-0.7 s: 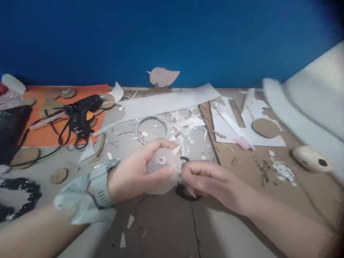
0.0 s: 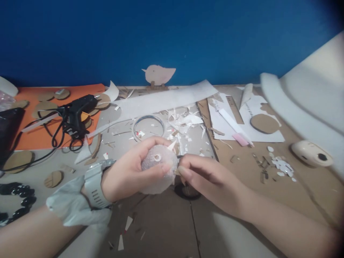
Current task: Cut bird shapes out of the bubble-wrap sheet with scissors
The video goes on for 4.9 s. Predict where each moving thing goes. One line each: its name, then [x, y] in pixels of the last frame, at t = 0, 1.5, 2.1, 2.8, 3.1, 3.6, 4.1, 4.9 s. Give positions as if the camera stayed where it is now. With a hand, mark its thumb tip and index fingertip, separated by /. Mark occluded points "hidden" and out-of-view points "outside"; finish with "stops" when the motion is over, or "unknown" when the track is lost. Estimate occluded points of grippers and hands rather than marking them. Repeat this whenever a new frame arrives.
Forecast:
round bubble-wrap bird cutout: [160, 168] [161, 169] [161, 171] [162, 171] [160, 167] [160, 169] [164, 168] [165, 151]
left hand: [170, 162]/[170, 146] [169, 162]/[171, 148] [173, 168]/[172, 148] [169, 163]/[171, 144] [169, 160]/[166, 137] [169, 169]/[170, 137] [171, 167]/[171, 141] [165, 150]/[159, 133]
right hand: [181, 168]/[192, 183] [180, 172]/[187, 187] [181, 165]/[193, 184] [187, 164]/[196, 186] [184, 167]/[189, 182] [181, 167]/[191, 186] [179, 170]/[190, 182] [193, 149]/[195, 171]

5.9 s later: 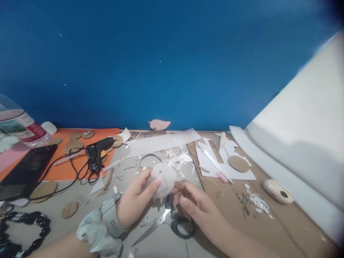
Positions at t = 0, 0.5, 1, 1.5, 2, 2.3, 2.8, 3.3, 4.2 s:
round bubble-wrap bird cutout: [163, 179] [165, 189] [168, 192] [168, 190] [164, 187] [168, 186] [168, 193] [160, 180] [167, 195]
left hand: [161, 178]/[163, 180] [167, 187]/[168, 189] [168, 190]/[174, 191] [166, 188]/[168, 194] [162, 186]/[172, 190] [167, 187]/[168, 183] [167, 188]/[168, 190] [157, 173]/[161, 177] [167, 186]/[165, 194]
right hand: [179, 198]/[174, 198] [181, 187]/[185, 202] [178, 193]/[185, 204] [181, 193]/[189, 206] [177, 194]/[177, 201] [186, 184]/[182, 189] [184, 185]/[188, 201] [187, 186]/[181, 191] [183, 188]/[187, 202]

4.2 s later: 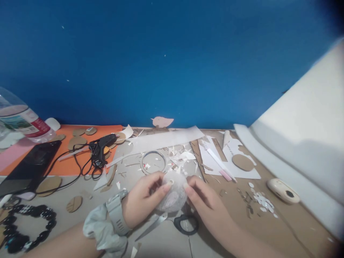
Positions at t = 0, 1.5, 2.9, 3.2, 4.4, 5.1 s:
round bubble-wrap bird cutout: [171, 191] hidden [134, 163] stops
thin roll of tape: [153, 163] [153, 166] [166, 178] [165, 179] [153, 167] [144, 162]
black-handled scissors: [167, 216] [167, 216] [167, 216] [167, 216] [167, 214] [169, 222]
left hand: [171, 183]/[168, 190] [155, 177]/[155, 179] [173, 194]/[181, 183] [173, 194]/[180, 188] [159, 171]/[163, 170] [151, 160]/[156, 158]
right hand: [187, 185]/[191, 199] [183, 190]/[176, 190] [186, 195]/[183, 171] [183, 198]/[175, 174] [182, 202]/[180, 202] [183, 206]/[173, 209]

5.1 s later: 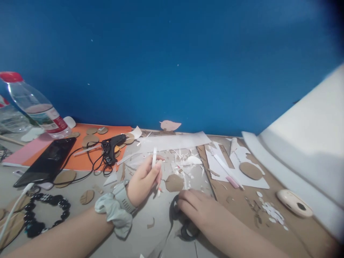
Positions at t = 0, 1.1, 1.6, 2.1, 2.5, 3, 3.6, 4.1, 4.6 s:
thin roll of tape: [154, 162] [163, 168] [164, 169] [162, 171] [163, 171] [164, 170] stops
black-handled scissors: [175, 223] [180, 184] [179, 185] [179, 183] [180, 183] [181, 183] [181, 181] stops
left hand: [161, 160]/[164, 160] [163, 173]/[171, 170] [166, 177]/[173, 174] [168, 180]/[173, 182] [166, 180]/[171, 185] [166, 178]/[169, 184] [166, 178]/[169, 180] [166, 177]/[167, 183] [166, 177]/[165, 186]
right hand: [189, 209]/[179, 210] [186, 203]/[185, 181] [187, 203]/[185, 182] [188, 200]/[186, 181] [188, 201]/[185, 186] [189, 199]/[186, 191] [190, 199]/[192, 197] [189, 196]/[191, 195] [189, 195]/[189, 192]

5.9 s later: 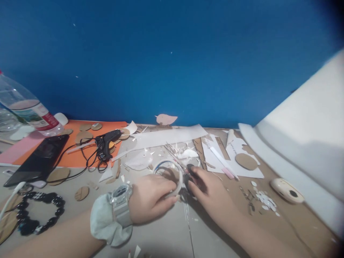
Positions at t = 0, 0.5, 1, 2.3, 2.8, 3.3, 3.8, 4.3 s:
black-handled scissors: [183, 166] [182, 166] [175, 174] [173, 175] [172, 175] [173, 175] [173, 175] [171, 179]
small white piece of tape: hidden hidden hidden [163, 171] [164, 169] [162, 168] [150, 159] [147, 161]
left hand: [178, 195]/[174, 199] [181, 201]/[179, 184] [161, 166]/[152, 144] [165, 171]/[166, 168] [163, 167]/[163, 167] [163, 167]/[161, 170] [150, 153]/[150, 155] [129, 140]/[146, 148]
right hand: [190, 179]/[186, 171] [193, 177]/[191, 168] [186, 184]/[186, 170] [184, 186]/[183, 175] [184, 187]/[183, 174] [184, 187]/[183, 174] [184, 183]/[184, 171] [188, 180]/[182, 172]

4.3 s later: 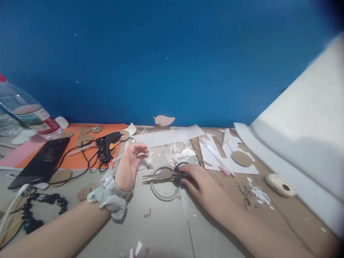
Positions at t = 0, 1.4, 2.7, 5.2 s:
black-handled scissors: [170, 177] [178, 158] [175, 165] [178, 168]
left hand: [129, 141]/[145, 148] [125, 140]/[139, 145] [138, 145]/[139, 147] [139, 145]/[143, 148]
right hand: [186, 177]/[180, 170] [188, 172]/[188, 155] [187, 176]/[182, 171] unknown

